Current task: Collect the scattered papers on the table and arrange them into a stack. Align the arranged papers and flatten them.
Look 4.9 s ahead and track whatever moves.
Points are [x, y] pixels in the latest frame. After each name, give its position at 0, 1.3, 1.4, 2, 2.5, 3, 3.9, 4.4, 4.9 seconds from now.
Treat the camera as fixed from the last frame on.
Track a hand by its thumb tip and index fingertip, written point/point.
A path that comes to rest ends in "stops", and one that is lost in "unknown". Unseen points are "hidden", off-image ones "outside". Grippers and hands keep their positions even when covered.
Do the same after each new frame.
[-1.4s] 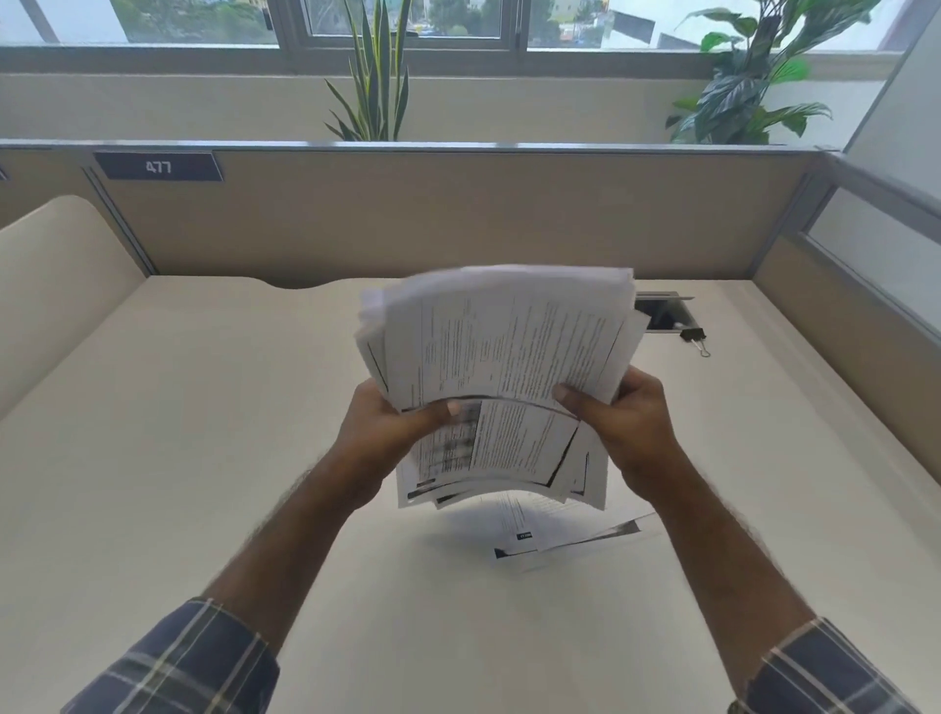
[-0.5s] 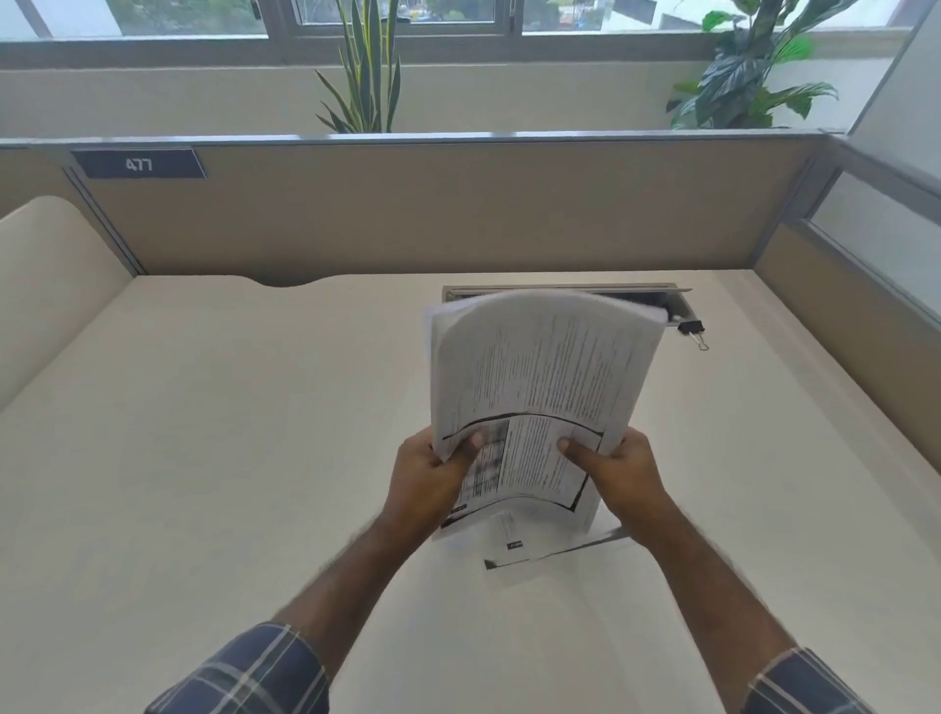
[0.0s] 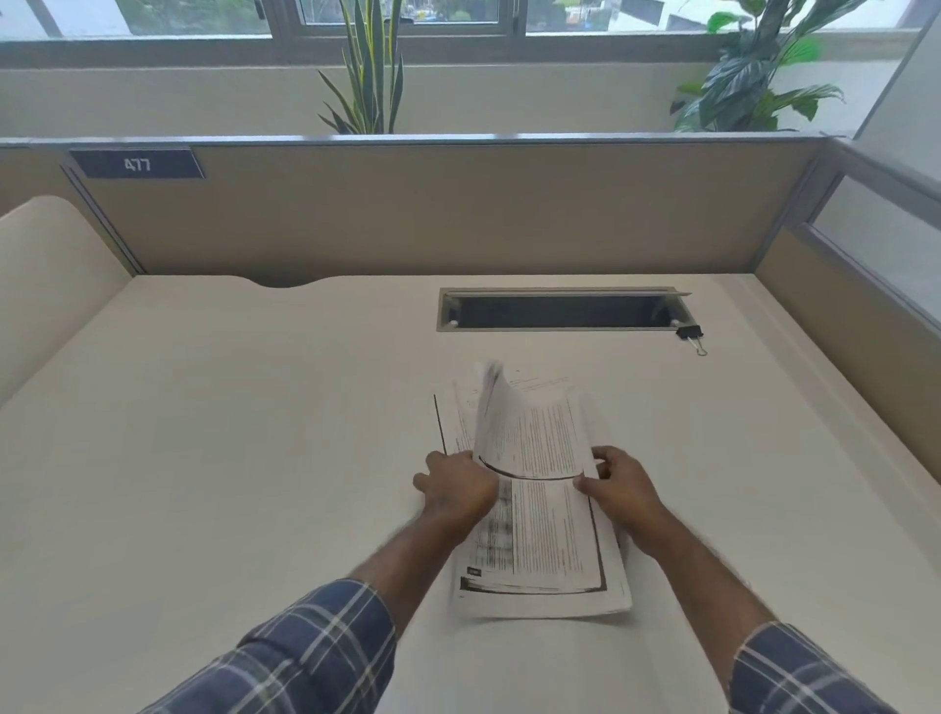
stack of printed papers: [538, 498] [436, 391] [446, 401] [477, 425] [461, 426] [483, 444] [484, 454] [484, 441] [465, 436]
left hand: [472, 471]/[476, 469] [402, 427]/[397, 397] [409, 434]/[406, 405] [311, 394]/[333, 382] [349, 428]/[347, 407] [381, 455]/[366, 404] [394, 448]/[388, 407] [409, 444]/[404, 427] [374, 403]/[360, 421]
right hand: [576, 480]/[578, 459] [516, 459]/[506, 452] [493, 469]/[501, 438] [555, 482]/[554, 439] [546, 476]/[554, 433] [569, 467]/[576, 429] [565, 461]/[573, 428] [548, 461]/[555, 441] [532, 414]/[590, 329]

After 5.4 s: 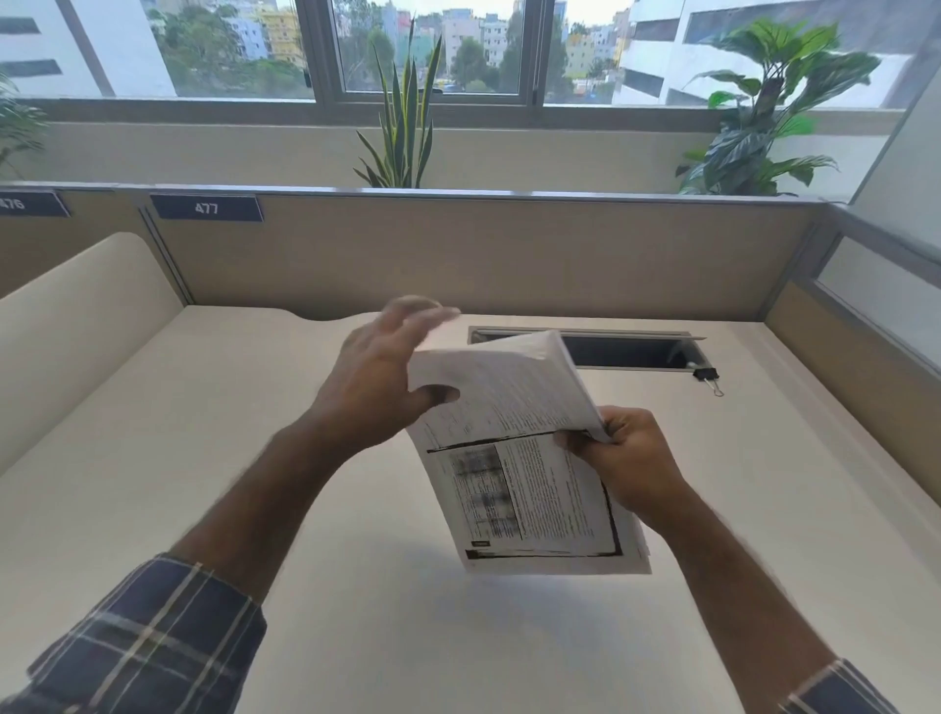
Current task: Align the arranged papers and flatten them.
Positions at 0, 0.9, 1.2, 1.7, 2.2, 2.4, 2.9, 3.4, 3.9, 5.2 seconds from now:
stack of printed papers: [522, 453] [520, 408] [513, 450] [512, 458] [512, 463] [514, 454] [461, 411] [473, 451] [496, 486] [499, 583]
left hand: [452, 384]/[437, 317] [460, 407]/[472, 402] [469, 456]/[477, 452] [466, 477]/[477, 470] [466, 478]/[475, 470] [462, 470]/[471, 464] [432, 439]/[442, 433] [452, 478]/[461, 466] [363, 448]/[387, 447] [423, 547]/[423, 559]
right hand: [564, 426]/[556, 430] [561, 450]/[567, 443] [548, 482]/[545, 490] [543, 499]/[540, 512] [543, 504]/[546, 526] [541, 499]/[539, 495] [549, 464]/[533, 459] [521, 480]/[528, 455] [577, 491]/[566, 468] [578, 575]/[565, 563]

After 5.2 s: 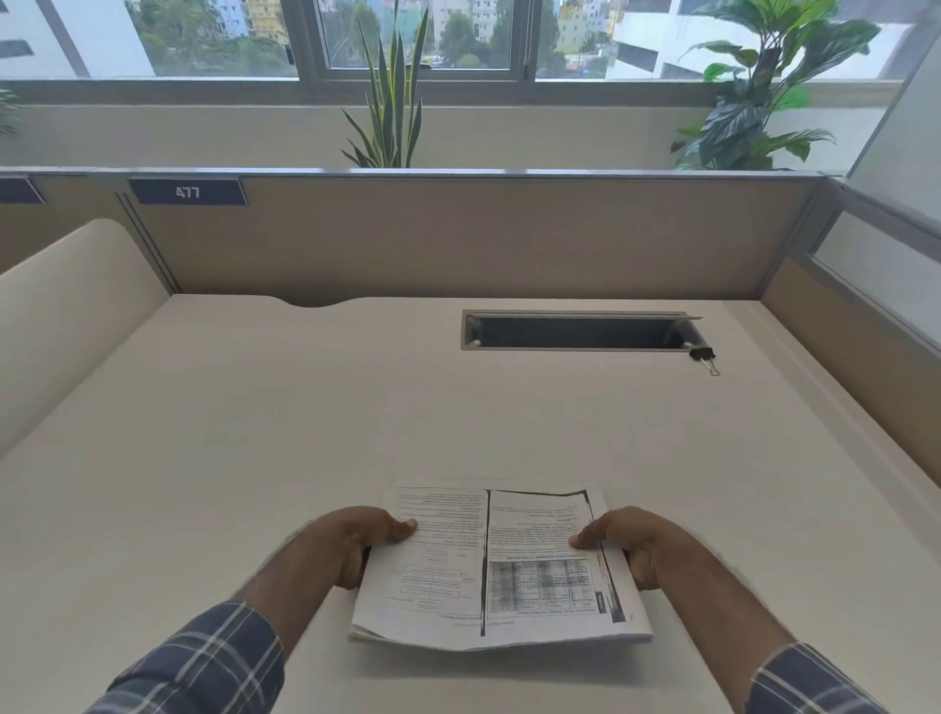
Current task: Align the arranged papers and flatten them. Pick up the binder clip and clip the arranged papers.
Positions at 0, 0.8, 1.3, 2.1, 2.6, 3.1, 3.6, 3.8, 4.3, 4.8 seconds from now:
stack of printed papers: [497, 567] [488, 439] [498, 441] [507, 474] [523, 480] [522, 498] [539, 511] [541, 513] [530, 479] [536, 472]
left hand: [420, 533]/[420, 544] [417, 454]/[428, 461] [426, 461]/[435, 475] [463, 395]/[465, 409] [477, 387]/[465, 336] [452, 419]/[467, 430] [479, 431]/[490, 439] [485, 432]/[495, 440] [484, 406]/[492, 414] [491, 403]/[495, 412]
right hand: [575, 557]/[562, 545] [556, 485]/[566, 514] [560, 498]/[561, 521] [528, 428]/[548, 361] [562, 430]/[558, 427] [570, 454]/[565, 444] [581, 469]/[580, 460] [582, 471]/[580, 465] [648, 395]/[655, 395] [687, 363]/[697, 343]

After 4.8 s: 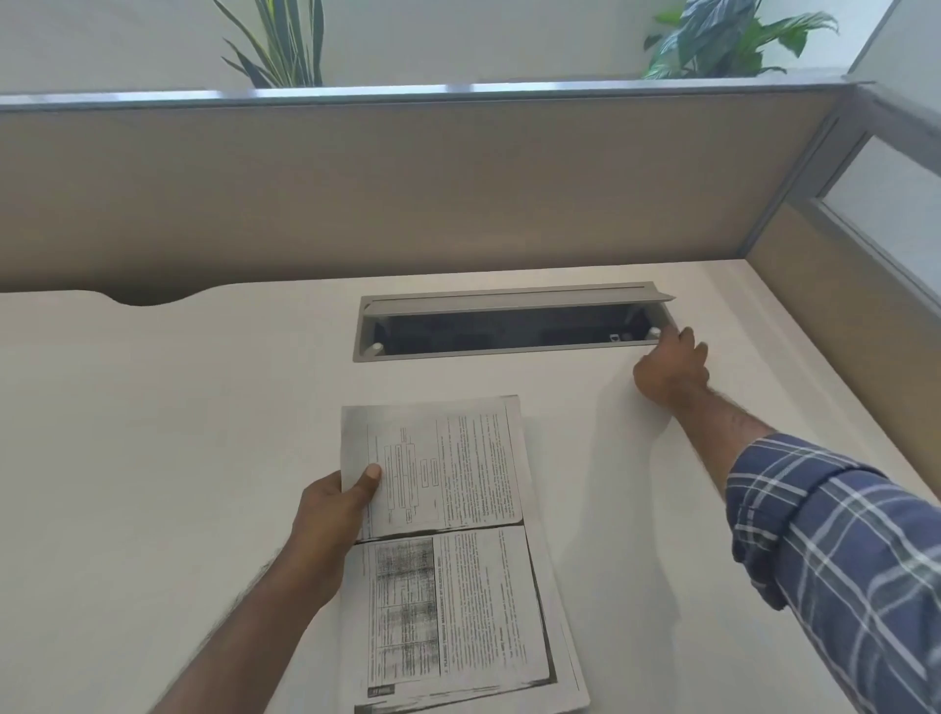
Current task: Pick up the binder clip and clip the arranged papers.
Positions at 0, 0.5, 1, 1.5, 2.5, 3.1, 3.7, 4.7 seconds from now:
stack of printed papers: [448, 545] [456, 574] [451, 668] [450, 693] [452, 710] stops
black binder clip: [666, 337] [604, 398] [540, 500] [506, 607] outside outside outside outside
left hand: [375, 465]/[387, 471] [381, 490]/[390, 496] [372, 577]/[382, 585] [377, 587]/[340, 581] outside outside outside outside
right hand: [652, 366]/[665, 335] [616, 402]/[602, 392] [521, 489]/[524, 480] [483, 582]/[490, 573] [434, 671]/[446, 680] outside outside outside

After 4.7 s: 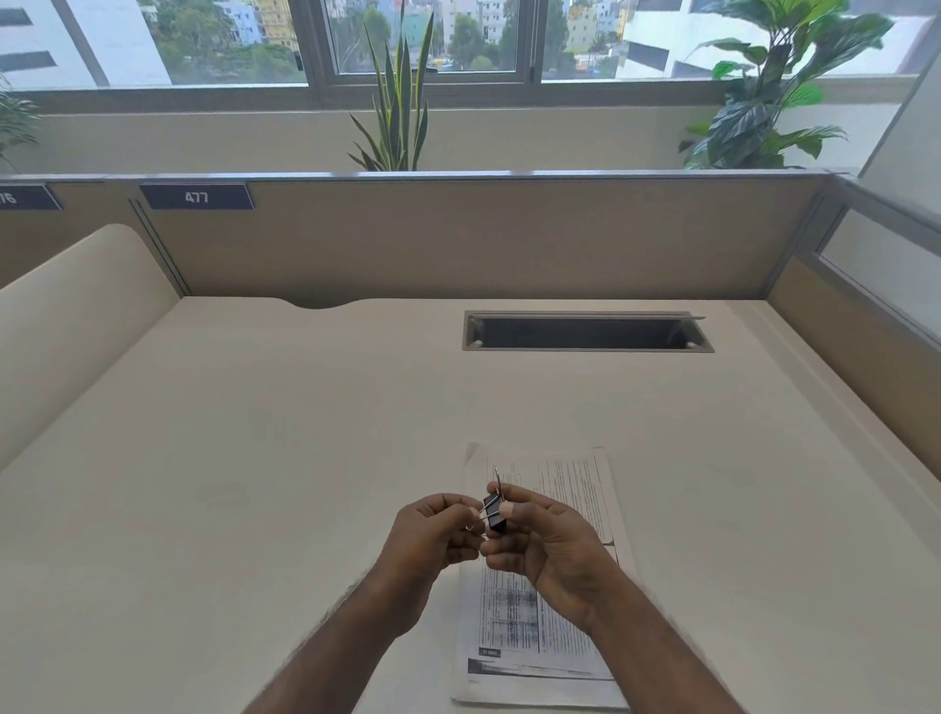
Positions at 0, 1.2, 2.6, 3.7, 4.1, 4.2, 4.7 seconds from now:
stack of printed papers: [532, 586] [532, 586] [532, 586] [546, 569] stops
black binder clip: [494, 512] [496, 504] [498, 505] [559, 495] [558, 497] [559, 496] [551, 491]
left hand: [479, 523]/[485, 521] [498, 495]/[501, 496] [501, 503]/[502, 493] [492, 509]/[470, 509] [499, 501]/[495, 507] [495, 482]/[493, 488] [477, 446]/[480, 449]
right hand: [497, 516]/[483, 495] [504, 480]/[504, 503] [515, 506]/[517, 498] [577, 498]/[569, 493] [577, 499]/[568, 494] [578, 500]/[568, 493] [562, 485]/[566, 474]

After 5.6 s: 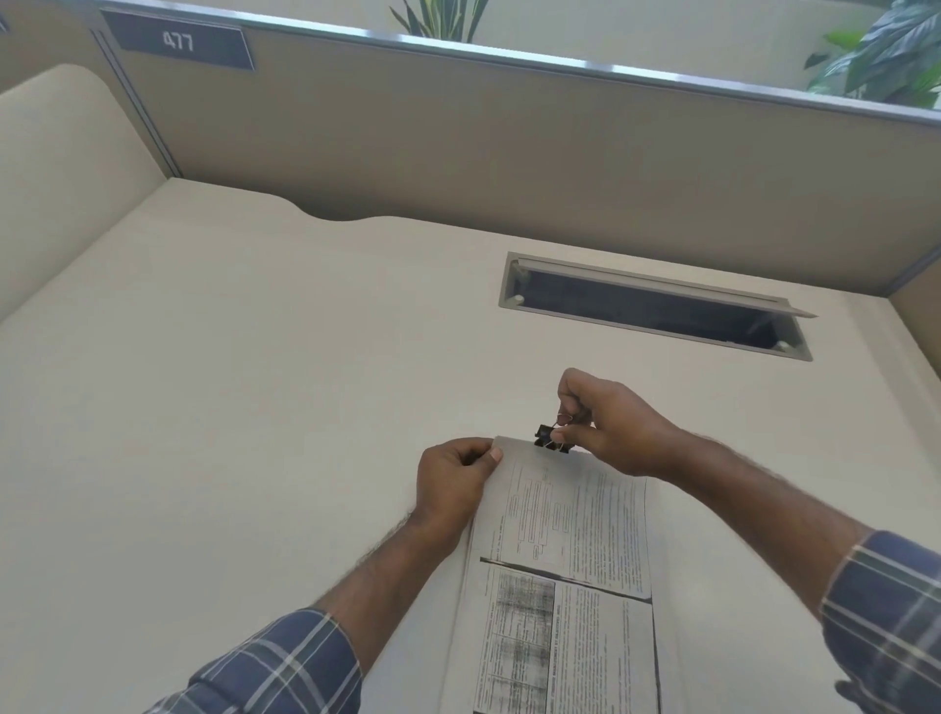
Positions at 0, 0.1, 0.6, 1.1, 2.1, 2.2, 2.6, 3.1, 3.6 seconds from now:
stack of printed papers: [562, 581] [561, 582] [562, 580] [562, 582] [544, 547] [545, 538] [567, 495] [515, 414] [440, 303]
black binder clip: [553, 439] [551, 438] [533, 447] [527, 447] [476, 382] [481, 368] [519, 333] [472, 273] [420, 206]
left hand: [498, 451]/[506, 450] [498, 452]/[505, 449] [498, 452]/[506, 446] [500, 448]/[505, 446] [448, 377]/[462, 383] [450, 367]/[465, 371] [475, 481]/[492, 487] [422, 401]/[442, 410] [375, 299]/[387, 309]
right hand: [562, 430]/[578, 415] [561, 430]/[577, 415] [541, 436]/[561, 412] [531, 440]/[544, 413] [609, 574]/[595, 546] [612, 580]/[599, 550] [630, 544]/[618, 513] [576, 435]/[570, 414] [497, 327]/[490, 308]

